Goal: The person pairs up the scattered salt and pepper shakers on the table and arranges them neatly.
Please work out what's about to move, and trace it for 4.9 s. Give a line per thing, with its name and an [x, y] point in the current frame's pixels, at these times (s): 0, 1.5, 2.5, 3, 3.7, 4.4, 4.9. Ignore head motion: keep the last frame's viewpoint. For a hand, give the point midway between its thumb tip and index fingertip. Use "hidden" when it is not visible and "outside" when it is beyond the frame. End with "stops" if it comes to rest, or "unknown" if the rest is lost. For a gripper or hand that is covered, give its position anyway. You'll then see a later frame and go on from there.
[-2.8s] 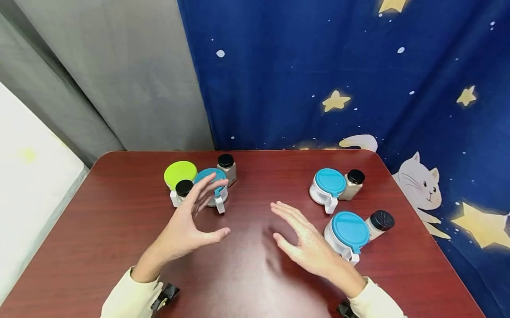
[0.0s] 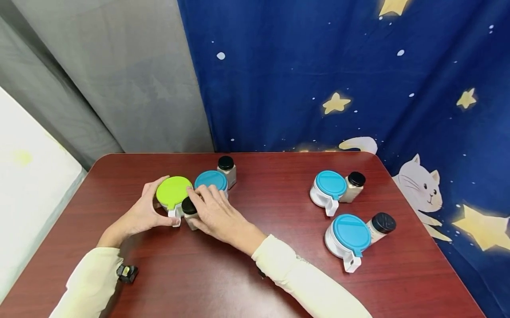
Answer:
seasoning pot with green lid: [173, 194] [168, 217] [168, 231] [175, 238] [197, 237] [216, 234] [234, 226]
glass shaker with black cap: [190, 212] [193, 222] [199, 221] [207, 226] [228, 224] [247, 221] [264, 214]
left hand: [168, 198] [163, 222] [164, 237] [171, 244] [190, 245] [210, 240] [228, 233]
right hand: [183, 208] [188, 217] [187, 225] [194, 229] [216, 225] [234, 223] [251, 215]

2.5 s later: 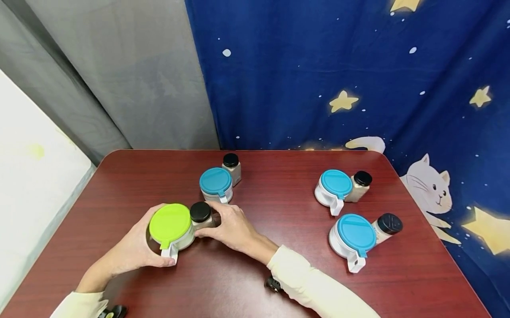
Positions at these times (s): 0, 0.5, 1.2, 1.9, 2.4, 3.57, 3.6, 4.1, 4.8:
seasoning pot with green lid: [172, 227] [179, 234] [200, 234] [219, 231] [237, 224] [258, 207] [259, 206] [266, 197] [273, 186]
glass shaker with black cap: [202, 217] [211, 223] [231, 221] [249, 219] [266, 212] [287, 199] [288, 198] [293, 192] [298, 182]
left hand: [169, 232] [176, 239] [194, 241] [213, 237] [232, 230] [253, 213] [253, 212] [259, 202] [266, 190]
right hand: [192, 221] [198, 226] [220, 222] [238, 220] [254, 213] [275, 200] [276, 200] [285, 189] [290, 180]

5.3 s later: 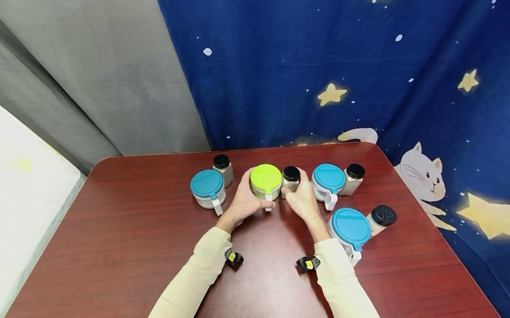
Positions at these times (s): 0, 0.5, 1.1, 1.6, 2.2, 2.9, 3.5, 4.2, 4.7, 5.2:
left hand: [262, 185] [265, 184] [265, 185] [263, 179] [250, 180] [211, 175] [187, 177] [200, 192] [196, 191] [196, 193]
right hand: [285, 177] [287, 175] [290, 176] [289, 166] [277, 164] [238, 168] [222, 172] [225, 175] [224, 174] [221, 179]

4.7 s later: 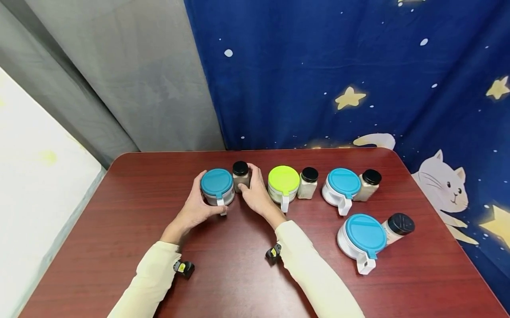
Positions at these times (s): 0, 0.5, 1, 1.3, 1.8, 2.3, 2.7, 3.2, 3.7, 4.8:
seasoning pot with blue lid: [218, 186] [216, 187] [214, 187] [212, 187] [212, 191] [213, 197] [213, 203] [214, 215] [219, 223] [248, 234]
glass shaker with black cap: [241, 176] [239, 178] [238, 181] [236, 181] [237, 185] [239, 191] [241, 197] [243, 208] [248, 217] [280, 231]
left hand: [210, 189] [210, 190] [208, 191] [207, 191] [206, 194] [207, 202] [208, 209] [209, 219] [215, 228] [245, 241]
right hand: [238, 173] [235, 178] [231, 180] [230, 180] [230, 185] [231, 192] [233, 199] [234, 210] [240, 219] [271, 233]

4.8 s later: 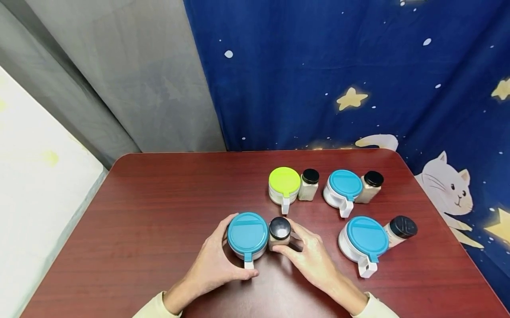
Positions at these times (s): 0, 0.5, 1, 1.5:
seasoning pot with blue lid: [248, 236] [260, 240] [274, 237] [285, 234]
glass shaker with black cap: [280, 233] [292, 234] [306, 232] [315, 229]
left hand: [245, 242] [257, 246] [271, 243] [281, 240]
right hand: [271, 235] [283, 235] [296, 233] [306, 231]

